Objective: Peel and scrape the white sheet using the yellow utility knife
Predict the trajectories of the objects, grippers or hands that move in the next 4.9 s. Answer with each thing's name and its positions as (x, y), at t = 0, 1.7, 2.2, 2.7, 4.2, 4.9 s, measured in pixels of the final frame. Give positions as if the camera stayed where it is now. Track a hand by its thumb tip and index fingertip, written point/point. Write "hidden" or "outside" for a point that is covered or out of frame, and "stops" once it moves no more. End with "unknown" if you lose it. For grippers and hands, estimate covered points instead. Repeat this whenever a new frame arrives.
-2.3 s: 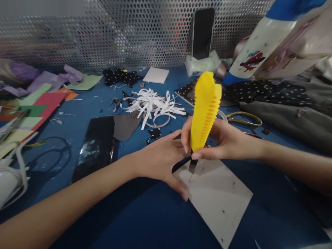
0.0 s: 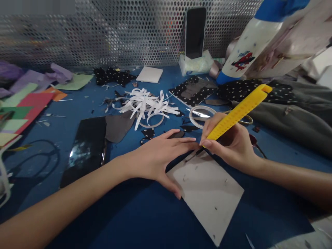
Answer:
yellow utility knife: (230, 120) (279, 138) hidden hidden (302, 195) (306, 197)
right hand: (200, 146)/(208, 137) (232, 144)/(232, 164) unknown

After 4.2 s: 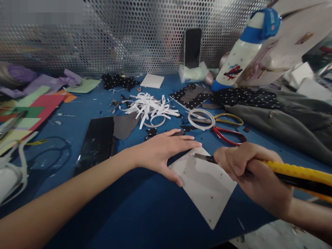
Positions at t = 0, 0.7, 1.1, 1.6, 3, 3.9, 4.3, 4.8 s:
yellow utility knife: (270, 168) (272, 169) (288, 179) (288, 216) outside outside outside outside
white square sheet: hidden (205, 183) (210, 192) (208, 202) (212, 206) stops
right hand: (231, 158)/(244, 176) (231, 159)/(246, 176) (236, 166)/(251, 184) (235, 186)/(244, 216) (259, 213)/outside (269, 218)/outside (273, 220)/outside (278, 222)/outside

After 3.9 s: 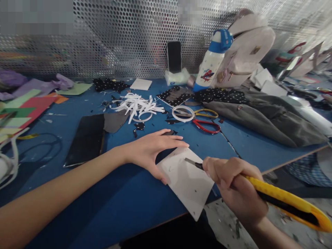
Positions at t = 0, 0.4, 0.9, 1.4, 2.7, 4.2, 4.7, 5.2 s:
yellow utility knife: (254, 187) (256, 186) (262, 188) (266, 190) (279, 197) hidden (296, 200) (237, 187)
right hand: (220, 171)/(229, 192) (222, 171)/(232, 193) (225, 172)/(236, 194) (231, 174)/(241, 198) (256, 185)/(261, 213) unknown

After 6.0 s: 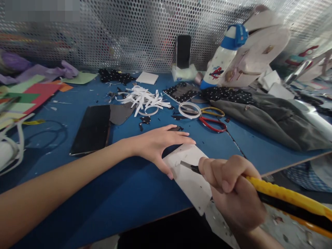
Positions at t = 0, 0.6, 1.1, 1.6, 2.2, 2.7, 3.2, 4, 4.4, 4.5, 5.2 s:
yellow utility knife: (254, 187) (254, 201) (243, 193) (251, 197) (280, 214) (296, 225) (307, 236) (284, 174) (215, 113) (198, 110) (200, 120)
white square sheet: (192, 175) (191, 172) (186, 164) (187, 164) (188, 164) (188, 164) (188, 164) (188, 165) (187, 163) (186, 162) (185, 155)
left hand: (173, 178)/(199, 145) (171, 175)/(196, 143) (167, 168)/(190, 136) unknown
right hand: (220, 171)/(231, 195) (217, 177)/(228, 205) (214, 175)/(220, 203) (228, 182)/(232, 209) (264, 201)/(263, 228) (286, 218)/(281, 239) (304, 236)/outside (246, 179)/(234, 173) (205, 139)/(196, 136) (195, 131)/(189, 131) (191, 144)/(188, 140)

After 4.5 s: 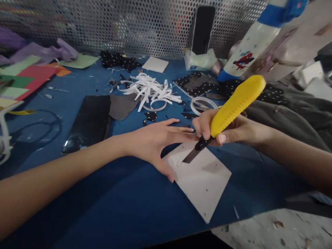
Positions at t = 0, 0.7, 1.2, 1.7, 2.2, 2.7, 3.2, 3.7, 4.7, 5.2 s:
yellow utility knife: (228, 114) (223, 125) (224, 118) (222, 120) (219, 116) (224, 116) (227, 117) (227, 117) (229, 129) (223, 128)
white square sheet: (198, 176) (197, 168) (198, 169) (198, 170) (196, 169) (196, 169) (196, 169) (197, 169) (196, 164) (197, 162)
right hand: (220, 144)/(208, 141) (208, 157)/(204, 150) (202, 145)/(200, 138) (197, 146)/(196, 141) (190, 142)/(195, 139) (193, 142)/(196, 138) (196, 143)/(197, 137) (193, 142)/(200, 137) (200, 141)/(215, 137) (202, 132)/(221, 133)

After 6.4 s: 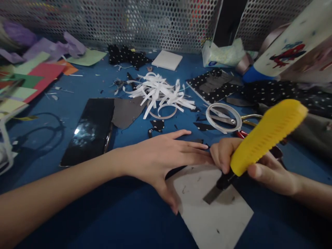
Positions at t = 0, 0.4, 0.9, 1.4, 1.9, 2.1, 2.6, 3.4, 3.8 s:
yellow utility knife: (254, 147) (259, 151) (258, 149) (258, 151) (254, 148) (258, 148) (260, 148) (259, 145) (257, 138)
left hand: (180, 208)/(219, 166) (180, 206)/(220, 165) (180, 205)/(222, 167) (179, 207)/(214, 169) (180, 208)/(221, 169) (182, 208)/(223, 169) (180, 205)/(226, 169) (182, 204)/(220, 168) (182, 202)/(219, 167)
right hand: (249, 177)/(226, 173) (233, 182)/(218, 169) (228, 182)/(219, 174) (226, 189)/(219, 178) (215, 182)/(220, 174) (215, 183)/(222, 174) (216, 180)/(222, 173) (221, 174)/(226, 167) (221, 168)/(226, 165)

